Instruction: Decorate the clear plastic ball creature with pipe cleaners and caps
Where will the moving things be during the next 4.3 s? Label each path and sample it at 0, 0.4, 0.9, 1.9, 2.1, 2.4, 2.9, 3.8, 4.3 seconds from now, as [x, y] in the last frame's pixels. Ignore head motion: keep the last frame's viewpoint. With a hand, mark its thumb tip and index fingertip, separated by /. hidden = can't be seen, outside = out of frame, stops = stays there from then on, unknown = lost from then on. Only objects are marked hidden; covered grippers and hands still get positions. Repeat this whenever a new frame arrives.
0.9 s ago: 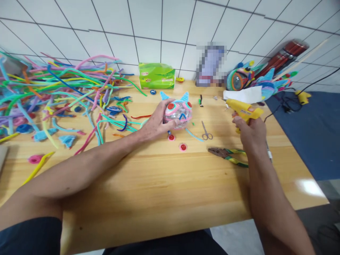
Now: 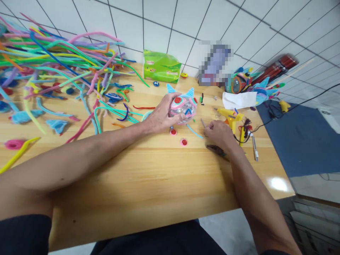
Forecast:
small metal scissors: [205, 126] [202, 119] [196, 121] [197, 121] [197, 120] [199, 119] [198, 119] [200, 134] hidden
left hand: [182, 119]/[182, 97] [185, 118]/[183, 97] [183, 118]/[182, 97] [183, 118]/[183, 97] [184, 119]/[183, 96] [186, 119]/[183, 97] [185, 119]/[183, 96] [193, 107]/[184, 100] [189, 107]/[179, 98]
right hand: [208, 129]/[209, 132] [205, 124]/[204, 121] [197, 125]/[190, 121] [198, 123]/[192, 119] [198, 123]/[191, 118] [200, 123]/[194, 118] [199, 122]/[193, 118] [199, 124]/[198, 125] [195, 122]/[193, 118]

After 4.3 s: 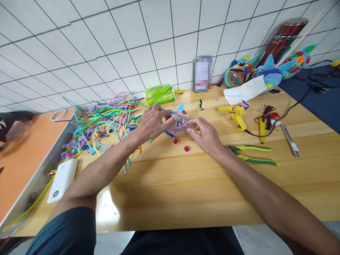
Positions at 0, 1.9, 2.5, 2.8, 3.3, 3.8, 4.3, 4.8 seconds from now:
yellow hot glue gun: [234, 113] [234, 110] [206, 109] [202, 111] stops
left hand: [177, 119]/[172, 113] [174, 120]/[179, 112] stops
right hand: [189, 129]/[186, 126] [229, 117]/[231, 117] [202, 119]/[209, 122] [198, 121]/[209, 126] [197, 123]/[205, 124] [196, 122]/[207, 125] [197, 122]/[210, 126] [196, 121]/[210, 126]

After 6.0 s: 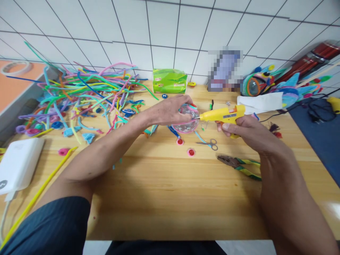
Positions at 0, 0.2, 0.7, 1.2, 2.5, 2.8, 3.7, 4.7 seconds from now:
yellow hot glue gun: [226, 115] [226, 114] [226, 115] [226, 115] [227, 115] [232, 113] hidden [253, 127]
right hand: [219, 127]/[230, 136] [219, 126]/[229, 136] [218, 126]/[228, 135] [219, 125]/[230, 136] [218, 126]/[231, 135] [225, 123]/[235, 134] unknown

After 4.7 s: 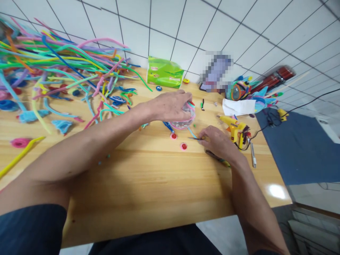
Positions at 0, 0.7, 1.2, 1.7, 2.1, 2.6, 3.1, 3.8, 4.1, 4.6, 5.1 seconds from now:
small metal scissors: [201, 139] [217, 129] [227, 130] [207, 118] [204, 118] [205, 118] [205, 118] [204, 118] [208, 117] [205, 117] [205, 117]
short light blue pipe cleaner: [193, 133] [202, 124] [194, 132] stops
right hand: [201, 140]/[200, 139] [209, 131]/[208, 131] [227, 137]/[226, 136] [202, 118]/[203, 119] [202, 119]/[202, 121] [201, 118]/[201, 121] [201, 119]/[201, 121] [202, 119]/[202, 121] [204, 118]/[205, 120] [201, 118]/[202, 120] [202, 119]/[202, 121]

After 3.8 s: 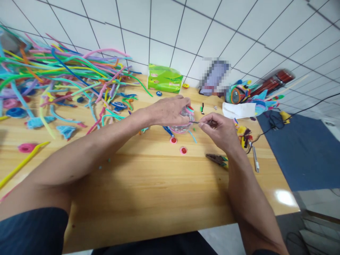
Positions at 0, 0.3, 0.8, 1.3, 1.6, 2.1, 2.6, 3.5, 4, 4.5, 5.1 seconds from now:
small metal scissors: [202, 123] [206, 121] [203, 122] [203, 122] [203, 123] [202, 123] [201, 123] [211, 137] [204, 140] stops
left hand: [189, 120]/[188, 110] [188, 119]/[189, 109] [189, 121]/[188, 109] [188, 121]/[189, 109] [188, 121]/[189, 109] [188, 120]/[189, 109] [188, 120]/[188, 109] [192, 115]/[189, 110] [187, 118]/[189, 109] [187, 118]/[189, 110] [196, 111]/[195, 115]
right hand: [201, 124]/[201, 125] [203, 122]/[204, 124] [200, 123]/[201, 124] [201, 124]/[201, 125] [200, 123]/[200, 125] [199, 124]/[200, 126] [199, 124]/[200, 125] [209, 136]/[208, 138] [208, 136]/[206, 138] [206, 136]/[205, 137] [206, 134]/[205, 133]

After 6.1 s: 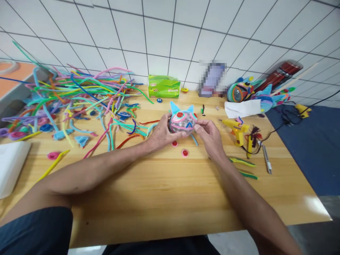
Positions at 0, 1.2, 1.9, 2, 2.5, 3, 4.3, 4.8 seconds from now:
right hand: [194, 125]/[196, 124] [194, 129]/[197, 126] [194, 134]/[191, 129] [193, 134]/[190, 130] [193, 135]/[189, 131] [194, 128]/[198, 128] stops

